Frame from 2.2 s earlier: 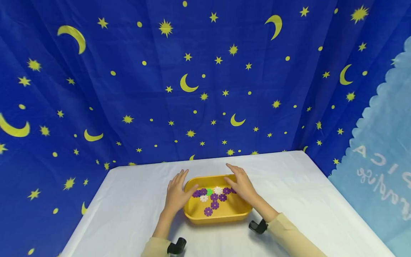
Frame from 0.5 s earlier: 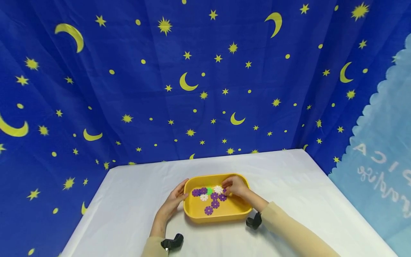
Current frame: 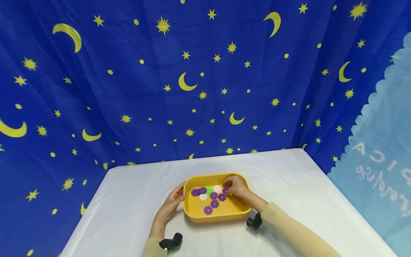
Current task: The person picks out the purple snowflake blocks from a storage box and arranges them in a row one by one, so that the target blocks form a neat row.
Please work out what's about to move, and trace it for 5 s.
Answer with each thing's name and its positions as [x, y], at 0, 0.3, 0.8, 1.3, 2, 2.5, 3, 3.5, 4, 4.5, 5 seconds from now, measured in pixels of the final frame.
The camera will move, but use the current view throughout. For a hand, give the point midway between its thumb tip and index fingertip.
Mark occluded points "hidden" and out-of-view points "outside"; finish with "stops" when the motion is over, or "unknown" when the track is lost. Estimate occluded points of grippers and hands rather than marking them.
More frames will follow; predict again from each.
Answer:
purple snowflake block: [225, 191] [226, 191] [225, 192] [226, 192] [224, 186] [224, 185] [229, 181] [241, 177] [248, 178] [252, 184] [254, 189]
right hand: [223, 190] [223, 191] [222, 192] [222, 194] [220, 187] [220, 184] [227, 180] [239, 175] [248, 176] [250, 182] [251, 186]

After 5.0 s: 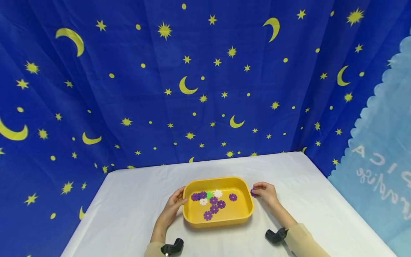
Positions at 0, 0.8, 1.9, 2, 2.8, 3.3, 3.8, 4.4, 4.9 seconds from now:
right hand: [252, 189] [254, 188] [247, 176] [246, 176] [230, 180] [223, 190] [228, 193] [226, 200] [225, 204]

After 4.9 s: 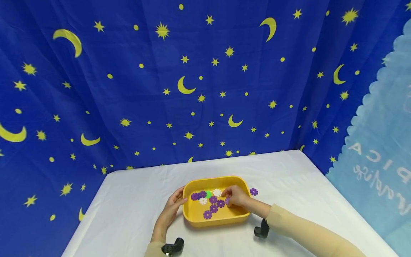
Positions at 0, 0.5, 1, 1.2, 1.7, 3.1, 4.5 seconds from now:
purple snowflake block: [228, 201] [227, 200] [226, 198] [224, 197] [222, 193] [237, 181] [259, 187]
right hand: [224, 203] [223, 203] [222, 200] [220, 199] [218, 195] [232, 181] [258, 185]

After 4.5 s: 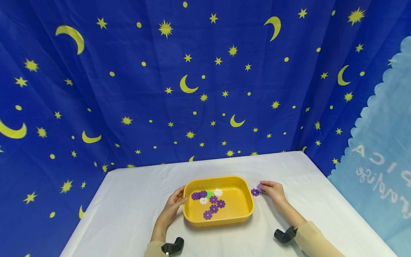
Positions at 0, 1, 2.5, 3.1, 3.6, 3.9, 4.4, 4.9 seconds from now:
right hand: [260, 185] [265, 185] [250, 178] [239, 178] [227, 184] [223, 190] [220, 197] [218, 202]

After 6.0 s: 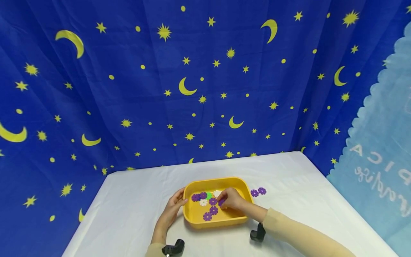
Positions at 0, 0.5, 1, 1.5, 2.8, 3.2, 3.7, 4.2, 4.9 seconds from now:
purple snowflake block: [222, 202] [221, 199] [221, 196] [223, 190] [247, 181] [254, 181] [264, 183] [269, 186] [270, 189]
right hand: [217, 205] [216, 200] [217, 197] [220, 191] [246, 181] [252, 180] [262, 182] [268, 184] [273, 186]

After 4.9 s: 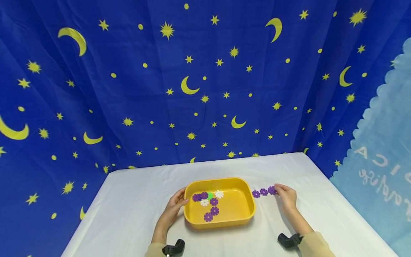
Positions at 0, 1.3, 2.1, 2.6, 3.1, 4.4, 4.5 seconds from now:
right hand: [275, 187] [261, 180] [243, 179] [233, 183] [219, 188] [212, 197] [212, 198]

